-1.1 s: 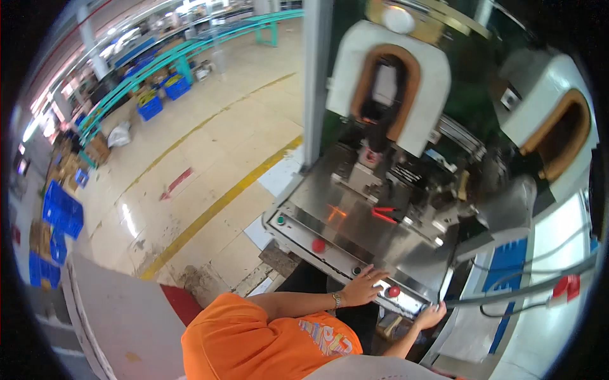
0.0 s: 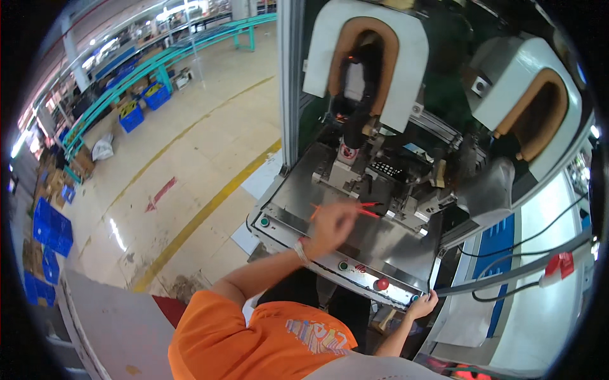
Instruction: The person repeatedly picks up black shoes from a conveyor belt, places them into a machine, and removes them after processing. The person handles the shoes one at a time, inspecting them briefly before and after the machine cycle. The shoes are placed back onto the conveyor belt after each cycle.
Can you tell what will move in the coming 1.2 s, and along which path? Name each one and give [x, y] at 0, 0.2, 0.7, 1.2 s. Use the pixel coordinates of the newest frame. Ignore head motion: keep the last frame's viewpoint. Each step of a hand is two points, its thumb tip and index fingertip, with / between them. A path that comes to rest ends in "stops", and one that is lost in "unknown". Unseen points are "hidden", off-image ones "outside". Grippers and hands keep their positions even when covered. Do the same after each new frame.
black shoe: [356, 95] [356, 95] [358, 97] [380, 221]
left hand: [349, 216]/[353, 211] [318, 105]/[315, 91] [344, 41]/[342, 35] [450, 174]/[450, 161]
right hand: [428, 296]/[432, 291] [430, 295]/[434, 291] [432, 297]/[437, 292] [348, 297]/[435, 263]

